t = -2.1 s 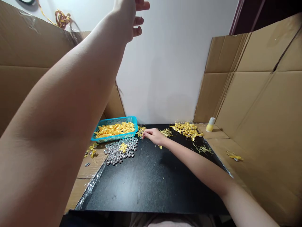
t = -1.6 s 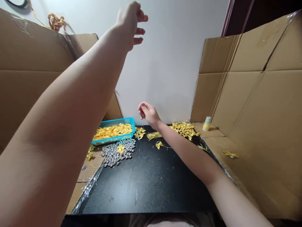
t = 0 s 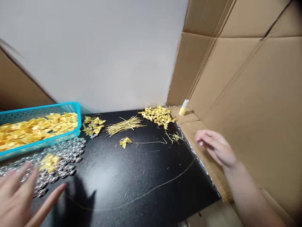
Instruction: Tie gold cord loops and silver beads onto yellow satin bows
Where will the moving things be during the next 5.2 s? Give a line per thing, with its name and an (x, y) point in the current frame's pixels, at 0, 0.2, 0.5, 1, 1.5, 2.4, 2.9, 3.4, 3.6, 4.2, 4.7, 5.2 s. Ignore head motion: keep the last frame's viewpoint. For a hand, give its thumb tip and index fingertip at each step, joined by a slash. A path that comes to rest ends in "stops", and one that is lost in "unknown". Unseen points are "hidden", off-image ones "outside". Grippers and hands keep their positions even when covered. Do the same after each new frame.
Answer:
long gold thread: (142, 196) (154, 181) (148, 181) (146, 189) (139, 198) (154, 185) (163, 180) (149, 189) (148, 187) (145, 189) (145, 188) (147, 187)
right hand: (201, 134)/(201, 143) (162, 151)/(164, 160) (154, 150)/(157, 157) (162, 161)/(163, 159) (163, 164)/(164, 167) (157, 170)/(157, 166) (165, 156)/(166, 161) (161, 165)/(160, 160) (156, 167)/(156, 162) (167, 153)/(167, 160) (167, 154)/(167, 160) (161, 160)/(159, 155)

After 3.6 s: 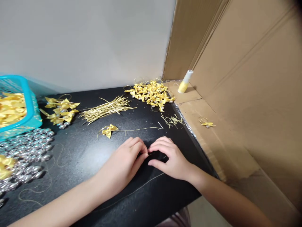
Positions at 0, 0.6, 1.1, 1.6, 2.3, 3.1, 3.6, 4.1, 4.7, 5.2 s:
long gold thread: (139, 188) (135, 191) (135, 190) (137, 189) (135, 191) (136, 190) (137, 189) (146, 184) (98, 146) (63, 166)
thin sewing needle: (151, 138) (151, 138) (151, 138) (151, 138) (151, 138) hidden hidden (149, 132) (94, 99) (85, 111)
left hand: (145, 152)/(144, 158) (148, 142)/(147, 139) (158, 145)/(157, 149) (156, 148)/(155, 152) (148, 140)/(146, 141) (150, 140)/(149, 139) (151, 137)/(147, 139) (149, 127)/(148, 135) (80, 98)/(83, 91) (70, 113)/(49, 106)
right hand: (148, 161)/(149, 155) (162, 144)/(162, 151) (162, 145)/(162, 152) (154, 152)/(153, 147) (164, 142)/(161, 145) (164, 139)/(162, 142) (165, 139)/(163, 142) (163, 135)/(161, 139) (99, 93)/(94, 101) (74, 111)/(73, 121)

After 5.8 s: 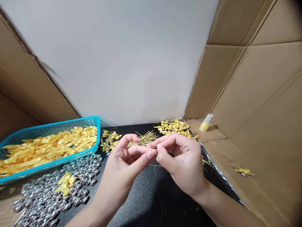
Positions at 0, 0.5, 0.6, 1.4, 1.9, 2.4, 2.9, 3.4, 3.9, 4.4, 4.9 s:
long gold thread: (159, 195) (161, 195) (161, 195) (160, 196) (159, 195) (158, 196) (157, 198) (168, 195) (164, 193) (157, 201) (157, 200)
thin sewing needle: (155, 149) (154, 148) (154, 148) (154, 149) (153, 147) (149, 147) (150, 148) (152, 151) (155, 153) stops
left hand: (154, 151)/(138, 144) (153, 149)/(139, 143) (153, 149)/(139, 142) (153, 148)/(139, 142) (151, 147)/(138, 143) (148, 152)/(151, 149) (145, 153)/(151, 152) (148, 156)/(153, 157) (154, 156)/(150, 152) (152, 155)/(135, 157) (154, 154)/(133, 160)
right hand: (153, 151)/(158, 156) (152, 151)/(158, 155) (152, 151)/(158, 155) (153, 150)/(158, 155) (154, 148)/(155, 152) (153, 148)/(149, 152) (151, 149)/(150, 153) (149, 155)/(154, 158) (160, 145)/(159, 153) (154, 157)/(154, 163) (154, 155)/(154, 160)

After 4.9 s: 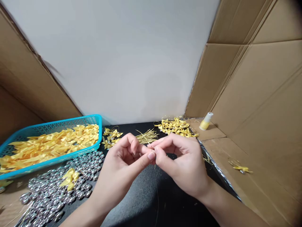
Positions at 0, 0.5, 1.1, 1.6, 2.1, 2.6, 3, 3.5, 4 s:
long gold thread: (157, 192) (158, 192) (158, 192) (157, 192) (156, 192) (153, 196) (155, 193) (172, 147) (168, 152)
thin sewing needle: (153, 150) (154, 150) (154, 150) (154, 150) (152, 150) (152, 153) (156, 155) (148, 162) (135, 162)
left hand: (154, 150)/(135, 155) (155, 151)/(134, 156) (155, 155)/(135, 156) (155, 154)/(134, 156) (154, 151)/(132, 157) (154, 153)/(134, 159) (156, 157)/(139, 156) (148, 168)/(147, 157) (135, 167)/(138, 157)
right hand: (154, 151)/(154, 156) (152, 153)/(154, 155) (152, 151)/(154, 154) (151, 151)/(154, 154) (152, 150)/(149, 153) (150, 152)/(152, 154) (168, 127)/(166, 130) (240, 98)/(240, 102) (206, 112)/(207, 113)

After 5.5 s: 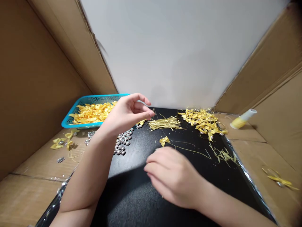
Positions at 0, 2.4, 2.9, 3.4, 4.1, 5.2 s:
long gold thread: (161, 131) (158, 112) (205, 179) (206, 218) (175, 182) (181, 183)
thin sewing needle: (154, 112) hidden hidden hidden hidden (167, 155)
left hand: (155, 115)/(148, 107) (127, 99)/(126, 98) (122, 95)/(123, 97) (141, 103)/(139, 100) (164, 141)/(162, 137) (160, 135)/(158, 133)

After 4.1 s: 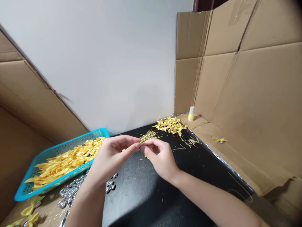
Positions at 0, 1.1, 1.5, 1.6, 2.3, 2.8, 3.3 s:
long gold thread: (158, 169) (164, 170) (168, 170) (168, 170) (186, 175) (205, 175) (213, 188)
thin sewing needle: (141, 143) (138, 143) (137, 142) (137, 142) hidden hidden (162, 175)
left hand: (142, 145)/(141, 145) (138, 144)/(138, 144) (138, 144)/(137, 143) (138, 143)/(137, 143) (124, 148)/(126, 148) (161, 170)/(164, 173) (173, 147)/(170, 134)
right hand: (140, 148)/(142, 148) (137, 152)/(135, 151) (141, 142)/(141, 141) (142, 142)/(141, 136) (224, 55)/(227, 67) (189, 58)/(196, 63) (175, 84)/(183, 83)

